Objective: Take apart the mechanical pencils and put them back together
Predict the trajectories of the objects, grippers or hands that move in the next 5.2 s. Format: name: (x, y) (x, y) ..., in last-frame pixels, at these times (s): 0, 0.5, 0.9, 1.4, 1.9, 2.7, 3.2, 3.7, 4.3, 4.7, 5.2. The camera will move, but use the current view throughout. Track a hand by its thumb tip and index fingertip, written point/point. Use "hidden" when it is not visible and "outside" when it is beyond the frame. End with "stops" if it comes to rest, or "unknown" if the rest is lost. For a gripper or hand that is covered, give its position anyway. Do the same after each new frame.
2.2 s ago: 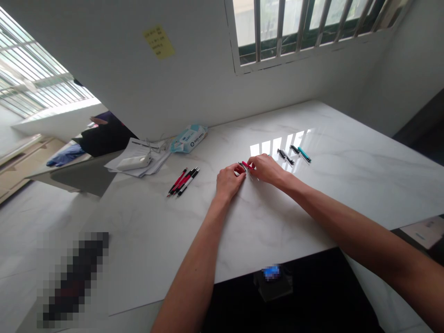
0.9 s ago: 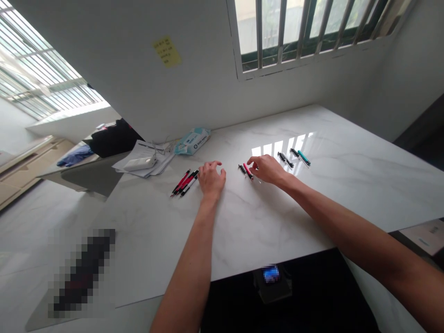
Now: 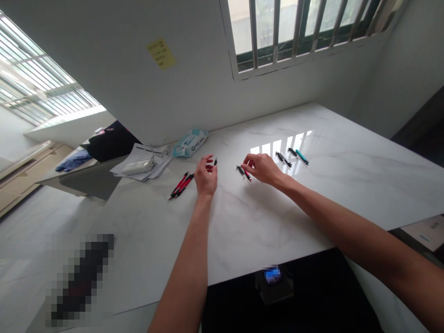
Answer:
white mechanical pencil barrel: (210, 166) (236, 165) (240, 168) (239, 165) (238, 167) (237, 170) (229, 171) (230, 167) (231, 170) stops
small metal pencil tip: hidden hidden hidden hidden hidden hidden (275, 132) (302, 174) (304, 178) stops
left hand: (214, 167)/(213, 156) (244, 167)/(237, 150) (246, 169)/(245, 159) (241, 166)/(247, 162) (241, 165)/(245, 164) (241, 164)/(245, 171) (234, 165)/(239, 166) (239, 163)/(242, 167) (243, 168)/(244, 171) (240, 177)/(237, 181) (249, 177)/(243, 180)
right hand: (243, 165)/(245, 168) (240, 158)/(255, 167) (244, 155)/(255, 164) (246, 151)/(259, 162) (244, 156)/(252, 164) (241, 160)/(241, 161) (275, 139)/(273, 134) (306, 178)/(301, 175) (231, 161)/(247, 171) (234, 169)/(236, 170) (235, 170)/(235, 158)

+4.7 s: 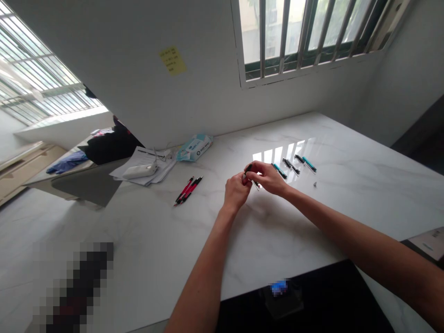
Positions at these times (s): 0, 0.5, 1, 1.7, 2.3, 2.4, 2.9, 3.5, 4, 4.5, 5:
white mechanical pencil barrel: (245, 179) (248, 177) (248, 177) (247, 177) (249, 177) (249, 178) (249, 177) (251, 178) (253, 180) (258, 185) (255, 183)
black pencil grip: hidden hidden hidden hidden hidden hidden (246, 141) (337, 165) (316, 180) (317, 182) (318, 185)
left hand: (249, 182)/(248, 186) (259, 183)/(253, 185) (263, 179)/(261, 179) (263, 179)/(257, 182) (266, 180)/(255, 183) (265, 181)/(251, 185) (265, 180)/(249, 184) (267, 177)/(253, 185) (269, 179)/(255, 186) (261, 177)/(260, 186) (265, 174)/(265, 184)
right hand: (246, 174)/(247, 175) (247, 175)/(246, 163) (249, 176)/(245, 163) (252, 175)/(244, 161) (251, 173)/(245, 160) (252, 172)/(245, 159) (246, 151)/(244, 133) (336, 170)/(336, 161) (318, 184)/(315, 179) (282, 178)/(278, 175) (280, 163)/(279, 164)

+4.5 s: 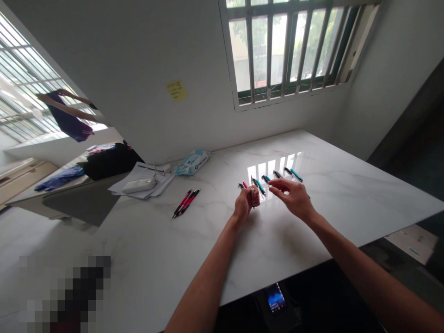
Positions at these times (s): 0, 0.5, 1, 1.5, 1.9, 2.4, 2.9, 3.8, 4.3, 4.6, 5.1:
white mechanical pencil barrel: (252, 195) (250, 194) (245, 189) (263, 197) (291, 197) (289, 193) (239, 191) (254, 183) (259, 172) (281, 168) (321, 195)
thin pencil lead tube: hidden (274, 171) (266, 198) (315, 188) (316, 197) (318, 195) (318, 197) (320, 202) stops
left hand: (254, 188)/(253, 196) (258, 184)/(258, 194) (260, 186)/(258, 187) (275, 200)/(272, 202) (296, 202)/(296, 203) (297, 193)/(297, 194) (247, 187)/(245, 181) (253, 191)/(251, 190) (246, 189)/(243, 188) (246, 190)/(242, 189) (250, 190)/(250, 189)
right hand: (272, 188)/(269, 186) (270, 175)/(269, 176) (261, 195)/(259, 195) (317, 193)/(318, 191) (318, 193)/(315, 194) (319, 193)/(314, 193) (296, 190)/(292, 187) (254, 179)/(253, 178) (261, 175)/(264, 176) (284, 175)/(284, 171) (324, 197)/(324, 195)

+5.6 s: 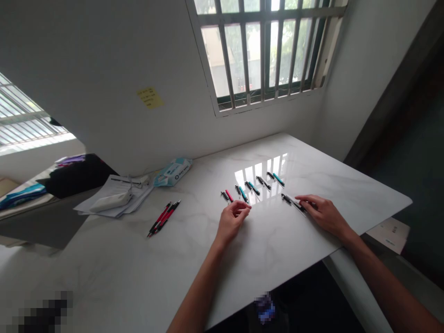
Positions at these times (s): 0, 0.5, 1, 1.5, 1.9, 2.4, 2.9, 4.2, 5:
red mechanical pencil barrel: (167, 216) (167, 216) (167, 216) (167, 216) (167, 216) (167, 216) (168, 212) (211, 202) (224, 204)
left hand: (251, 208)/(250, 209) (292, 207)/(296, 206) (290, 203)/(292, 204) (291, 205)/(295, 205) (291, 206)/(295, 206) (278, 202)/(281, 201) (180, 209)/(179, 205) (215, 202)/(216, 199) (224, 199)/(226, 208)
right hand: (302, 202)/(295, 200) (301, 204)/(296, 202) (301, 203)/(297, 201) (299, 206)/(292, 204) (299, 207)/(293, 206) (299, 210)/(292, 209) (295, 216)/(288, 214) (226, 185)/(241, 197) (229, 193)/(232, 193)

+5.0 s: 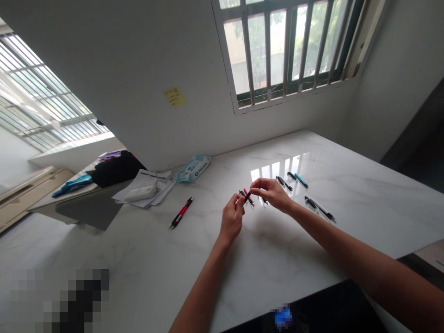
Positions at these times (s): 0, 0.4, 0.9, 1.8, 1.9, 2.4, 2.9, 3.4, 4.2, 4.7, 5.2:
red mechanical pencil barrel: (243, 202) (239, 206) (235, 205) (243, 209) stops
small metal pencil tip: hidden (260, 178) (286, 204) (291, 205) stops
left hand: (244, 196)/(245, 205) (241, 196)/(244, 205) (238, 195)/(242, 203) (248, 210)/(244, 218) (248, 211)/(244, 218) (254, 213)/(242, 215) (254, 211)/(241, 214) (257, 211)/(254, 213) (257, 211)/(250, 214) (258, 208)/(252, 212) (258, 212)/(243, 214)
right hand: (250, 191)/(252, 191) (262, 183)/(263, 179) (289, 205)/(286, 204) (236, 197)/(256, 203) (237, 197)/(256, 204) (239, 201)/(249, 201) (242, 203)/(236, 194) (242, 208)/(236, 195) (242, 206)/(237, 194) (243, 206)/(237, 195) (242, 201)/(238, 186)

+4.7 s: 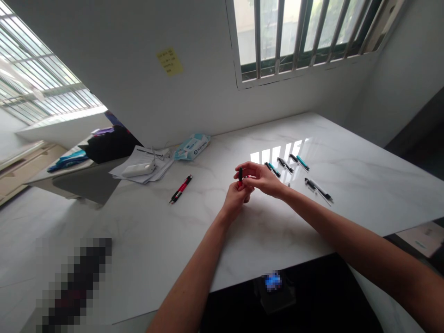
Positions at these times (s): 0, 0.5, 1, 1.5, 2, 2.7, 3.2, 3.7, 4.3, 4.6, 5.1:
black pencil grip: hidden (240, 169) (261, 139) (266, 166) (245, 183) (247, 187) (251, 182) (251, 179) (297, 180) (295, 185) (293, 186)
left hand: (256, 186)/(250, 190) (257, 189)/(241, 192) (258, 189)/(241, 191) (254, 180)/(247, 187) (244, 175)/(244, 182) (248, 178)/(247, 186) (236, 171)/(242, 174) (233, 169)/(240, 170) (240, 171)/(241, 180) (238, 171)/(240, 180) (241, 171)/(243, 184)
right hand: (242, 182)/(236, 172) (242, 177)/(238, 163) (261, 150)/(260, 132) (267, 175)/(264, 161) (246, 191)/(236, 178) (250, 196)/(243, 178) (250, 190)/(248, 180) (253, 186)/(247, 177) (299, 188)/(287, 173) (297, 193)/(287, 180) (295, 193)/(284, 181)

